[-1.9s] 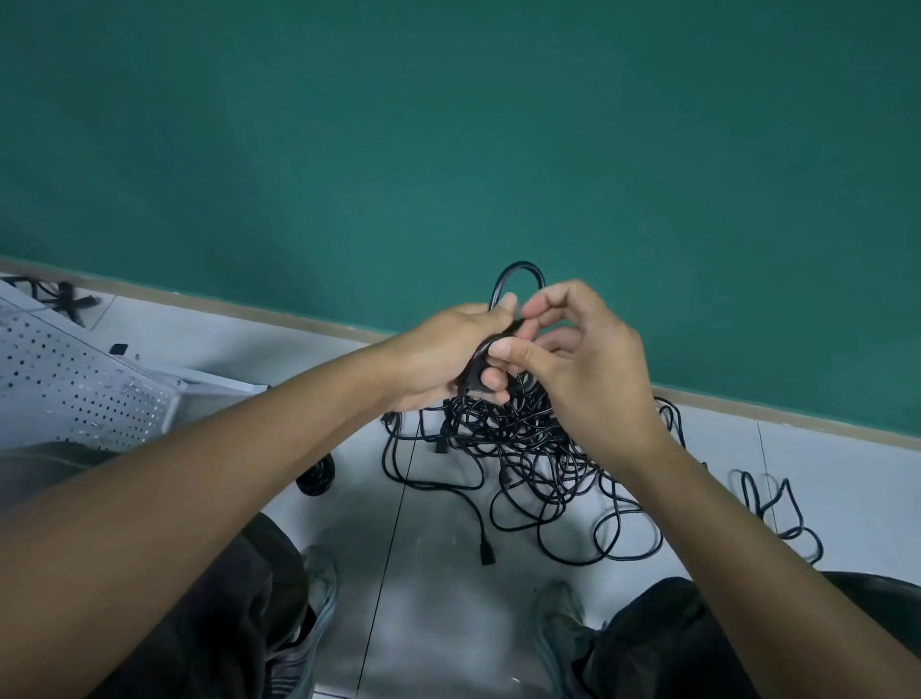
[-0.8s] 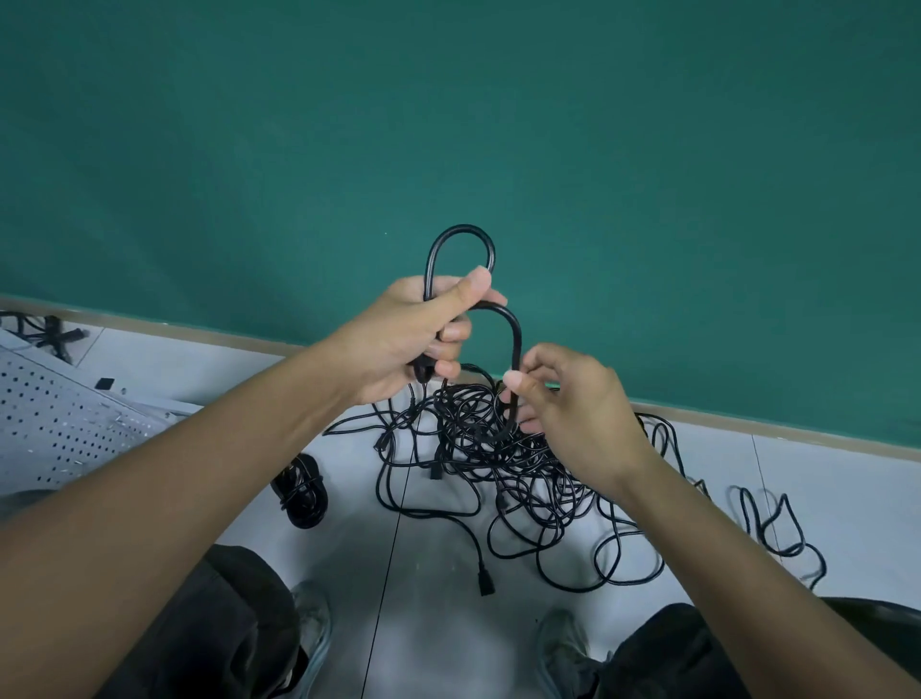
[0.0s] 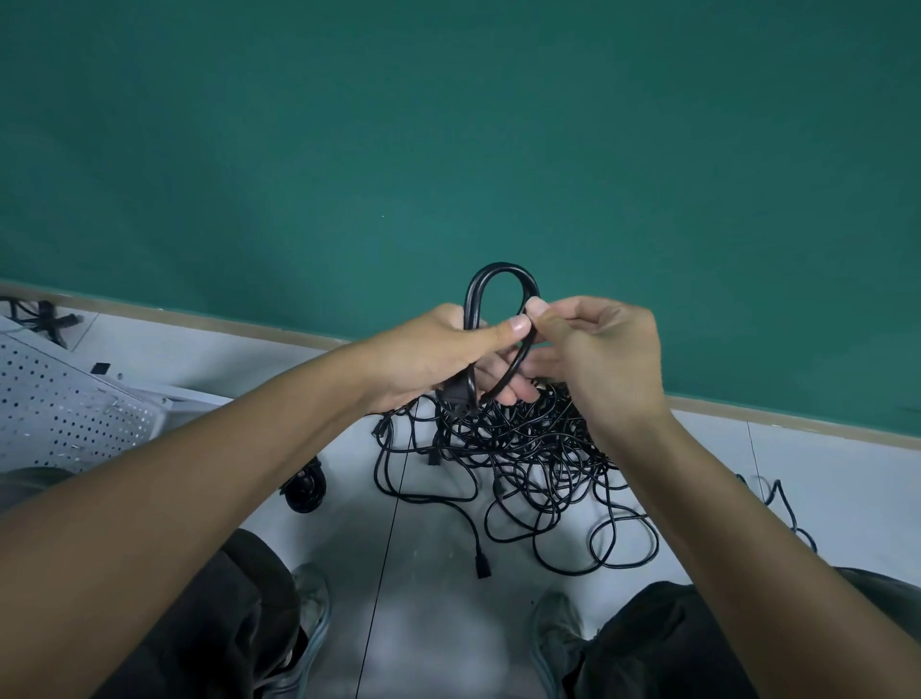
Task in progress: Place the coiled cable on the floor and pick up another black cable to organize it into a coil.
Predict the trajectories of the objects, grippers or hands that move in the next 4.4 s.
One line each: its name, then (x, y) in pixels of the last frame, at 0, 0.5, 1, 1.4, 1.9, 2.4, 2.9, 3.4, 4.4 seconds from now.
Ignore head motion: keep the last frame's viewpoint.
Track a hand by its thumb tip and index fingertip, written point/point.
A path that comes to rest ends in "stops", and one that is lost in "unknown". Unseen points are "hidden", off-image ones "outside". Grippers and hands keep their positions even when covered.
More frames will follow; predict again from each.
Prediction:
black power cable: (482, 329) (463, 293) (415, 280) (459, 325) (477, 325) (444, 291) (449, 299) (469, 313) (512, 388)
left hand: (529, 318)/(523, 373) (494, 255)/(488, 295) (422, 205)/(427, 274) (487, 272)/(478, 346) (541, 319)/(513, 354) (480, 293)/(471, 284) (492, 311)/(477, 296) (515, 321)/(528, 329) (584, 428)/(551, 457)
right hand: (531, 300)/(531, 323) (536, 301)/(463, 348) (438, 428)/(430, 424) (474, 369)/(485, 342) (504, 340)/(537, 325) (521, 361)/(524, 357) (524, 356)/(517, 375) (544, 303)/(527, 292) (529, 289)/(485, 303)

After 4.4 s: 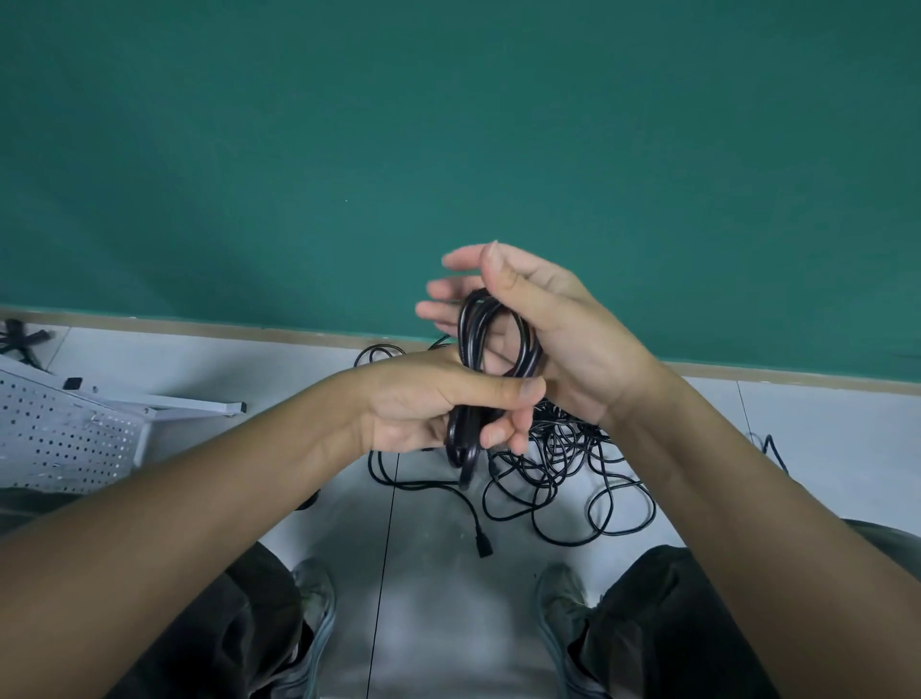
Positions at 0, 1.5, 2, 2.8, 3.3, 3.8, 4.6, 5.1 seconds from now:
black power cable: (478, 368) (512, 373) (397, 317) (313, 417) (408, 454) (348, 357) (424, 457) (404, 392)
left hand: (553, 403)/(524, 435) (527, 290)/(555, 388) (427, 261)/(416, 316) (326, 370)/(325, 423) (454, 440)/(426, 493) (350, 336)/(329, 391) (468, 434)/(442, 486) (429, 377)/(420, 426)
right hand: (486, 261)/(445, 281) (554, 189)/(517, 223) (476, 357)/(400, 441) (516, 487)/(508, 509) (509, 451)/(514, 460) (498, 465)/(505, 468) (533, 388)/(519, 391) (479, 458)/(473, 427)

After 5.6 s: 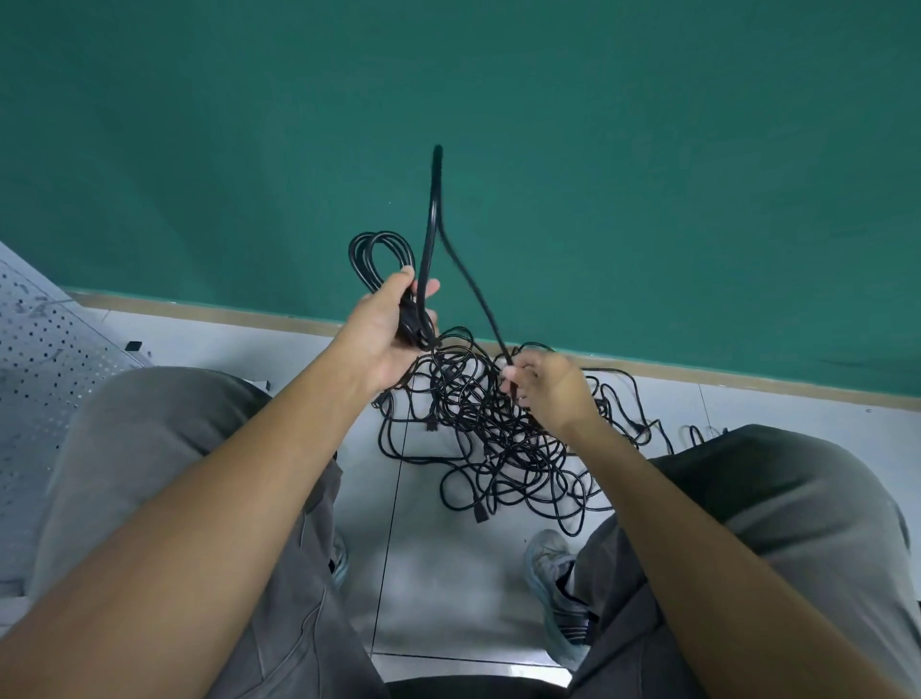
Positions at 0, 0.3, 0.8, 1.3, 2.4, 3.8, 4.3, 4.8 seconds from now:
black power cable: (407, 300) (442, 328) (468, 348) (431, 303) (370, 272) (430, 293) (467, 335) (500, 362)
left hand: (416, 273)/(421, 294) (468, 305)/(462, 329) (499, 326)/(493, 349) (453, 274)/(448, 297) (371, 239)/(377, 258) (455, 272)/(452, 298) (504, 306)/(482, 351) (546, 361)/(541, 385)
right hand: (509, 368)/(504, 384) (514, 311)/(503, 326) (537, 292)/(515, 303) (490, 394)/(483, 401) (480, 425)/(471, 432) (559, 308)/(544, 303) (532, 267)/(499, 267) (560, 258)/(507, 308)

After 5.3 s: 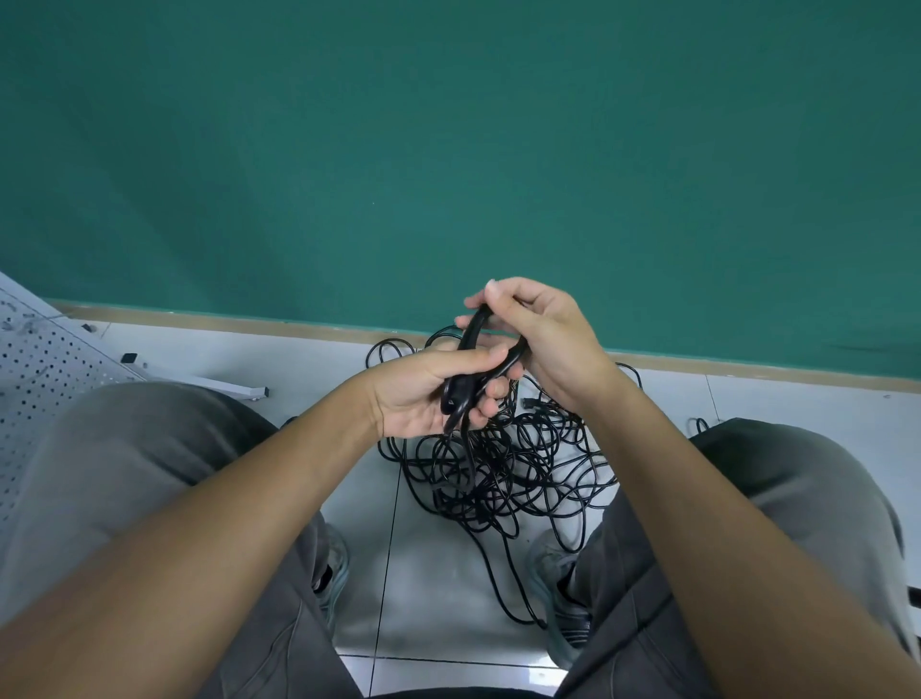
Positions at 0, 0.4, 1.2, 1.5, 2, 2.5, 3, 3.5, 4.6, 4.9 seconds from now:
black power cable: (472, 368) (471, 363) (453, 331) (391, 293) (418, 317) (459, 346) (432, 318) (425, 324) (463, 348) (462, 342)
left hand: (508, 353)/(517, 376) (505, 348)/(526, 373) (486, 303)/(477, 335) (399, 248)/(400, 281) (445, 293)/(450, 324) (484, 315)/(493, 368) (471, 315)/(457, 326) (466, 313)/(469, 331) (498, 338)/(514, 367) (499, 330)/(487, 362)
right hand: (488, 291)/(477, 307) (497, 302)/(477, 301) (500, 287)/(448, 330) (467, 328)/(415, 388) (473, 357)/(461, 361) (485, 348)/(498, 349) (498, 322)/(489, 353) (499, 332)/(486, 323) (493, 312)/(494, 304) (493, 307)/(504, 308)

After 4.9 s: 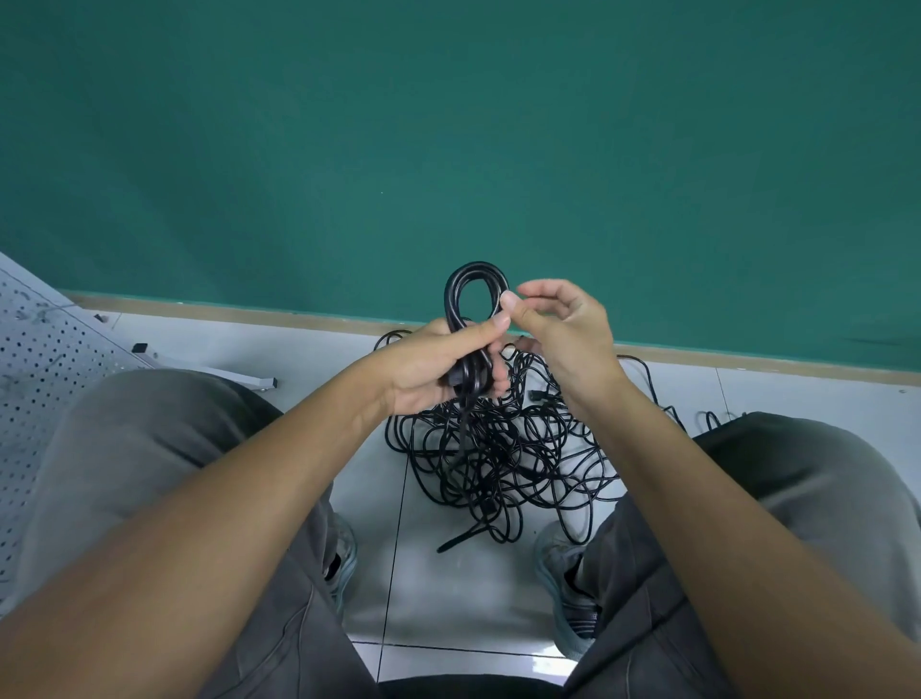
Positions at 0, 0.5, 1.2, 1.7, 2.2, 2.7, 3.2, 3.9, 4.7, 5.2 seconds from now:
black power cable: (472, 331) (405, 292) (461, 326) (388, 273) (443, 302) (469, 332) (445, 307) (479, 330) (489, 380) (502, 378)
left hand: (510, 319)/(497, 352) (417, 245)/(418, 286) (492, 299)/(486, 349) (383, 217)/(404, 261) (470, 275)/(468, 320) (512, 322)/(491, 353) (494, 309)/(475, 321) (517, 348)/(521, 348) (539, 379)/(527, 399) (554, 385)/(552, 394)
right hand: (503, 296)/(515, 297) (466, 323)/(425, 384) (480, 356)/(511, 333) (485, 358)/(482, 348) (489, 341)/(497, 329) (501, 333)/(520, 323) (525, 328)/(524, 327) (519, 290)/(524, 296) (517, 266)/(486, 324) (514, 268)/(504, 319)

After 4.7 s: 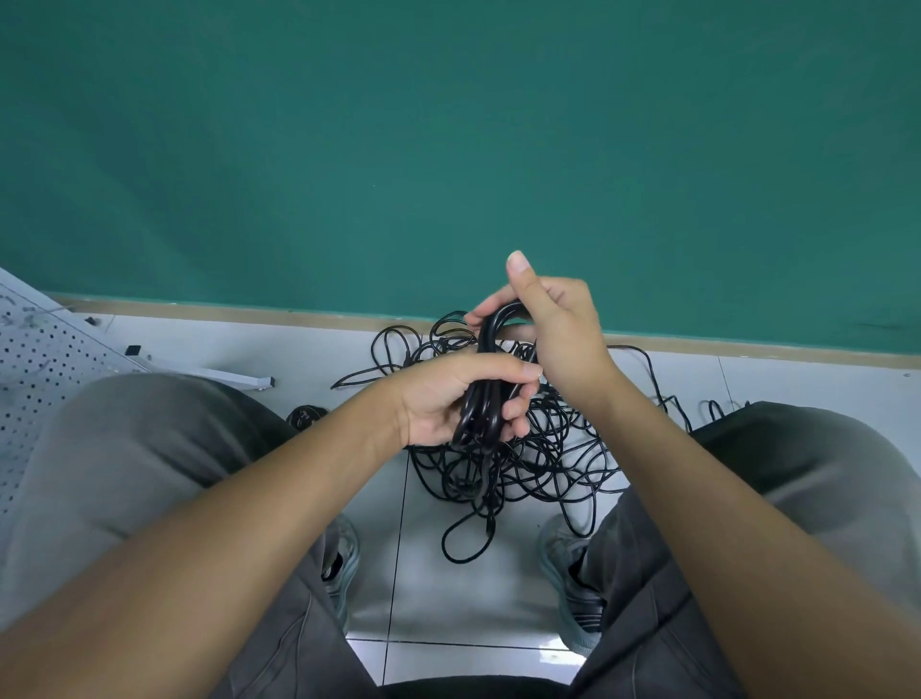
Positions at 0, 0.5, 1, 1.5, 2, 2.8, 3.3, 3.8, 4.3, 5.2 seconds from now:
black power cable: (486, 378) (500, 375) (496, 372) (415, 286) (421, 299) (469, 334) (440, 306) (464, 326) (467, 330) (392, 293)
left hand: (538, 375)/(526, 396) (554, 381)/(552, 391) (548, 370)/(531, 385) (436, 248)/(437, 272) (442, 277)/(442, 304) (514, 340)/(504, 357) (477, 312)/(476, 325) (504, 337)/(511, 326) (506, 330)/(495, 353) (405, 267)/(408, 291)
right hand: (513, 258)/(482, 319) (510, 260)/(500, 313) (521, 256)/(483, 301) (480, 317)/(429, 373) (477, 367)/(455, 359) (499, 320)/(529, 318) (504, 357)/(513, 359) (516, 305)/(512, 303) (505, 296)/(522, 288) (458, 396)/(458, 394)

